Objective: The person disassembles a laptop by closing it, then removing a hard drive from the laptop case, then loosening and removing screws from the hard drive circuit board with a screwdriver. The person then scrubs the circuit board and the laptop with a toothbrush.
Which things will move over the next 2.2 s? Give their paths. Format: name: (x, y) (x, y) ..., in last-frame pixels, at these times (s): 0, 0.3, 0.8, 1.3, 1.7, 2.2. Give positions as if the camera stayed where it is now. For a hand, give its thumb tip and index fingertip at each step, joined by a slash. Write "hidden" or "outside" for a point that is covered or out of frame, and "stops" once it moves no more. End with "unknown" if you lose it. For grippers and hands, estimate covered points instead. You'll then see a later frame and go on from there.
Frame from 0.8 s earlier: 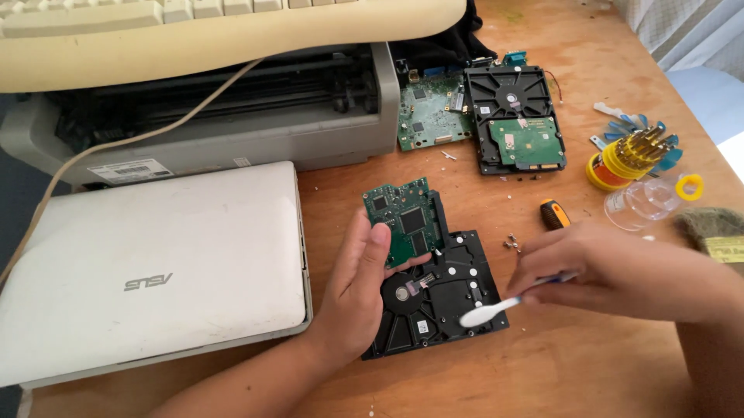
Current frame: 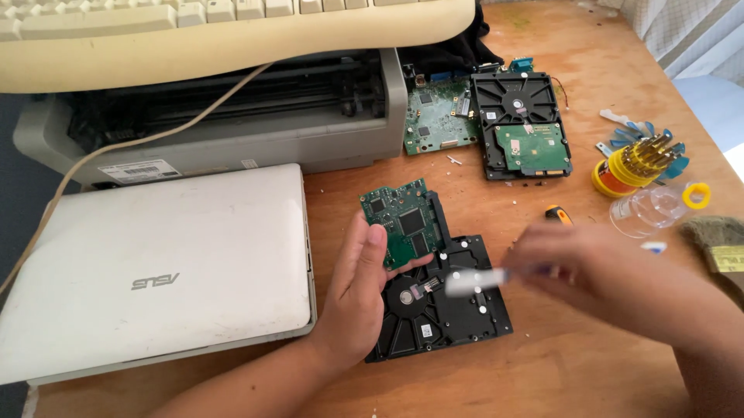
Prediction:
green hard drive circuit board: (402, 222) (401, 220) (403, 222) (406, 221) (418, 230) (432, 242)
white and blue toothbrush: (546, 269) (535, 282) (554, 247) (534, 274) (570, 228) (538, 256)
left hand: (375, 226)/(408, 206) (372, 226)/(405, 204) (375, 225)/(409, 209) (378, 226)/(409, 207) (422, 252)/(422, 221) (426, 259)/(431, 245)
right hand: (525, 286)/(516, 276) (514, 297)/(505, 287) (510, 262)/(504, 245) (508, 281)/(499, 271) (545, 227)/(538, 206) (514, 253)/(506, 233)

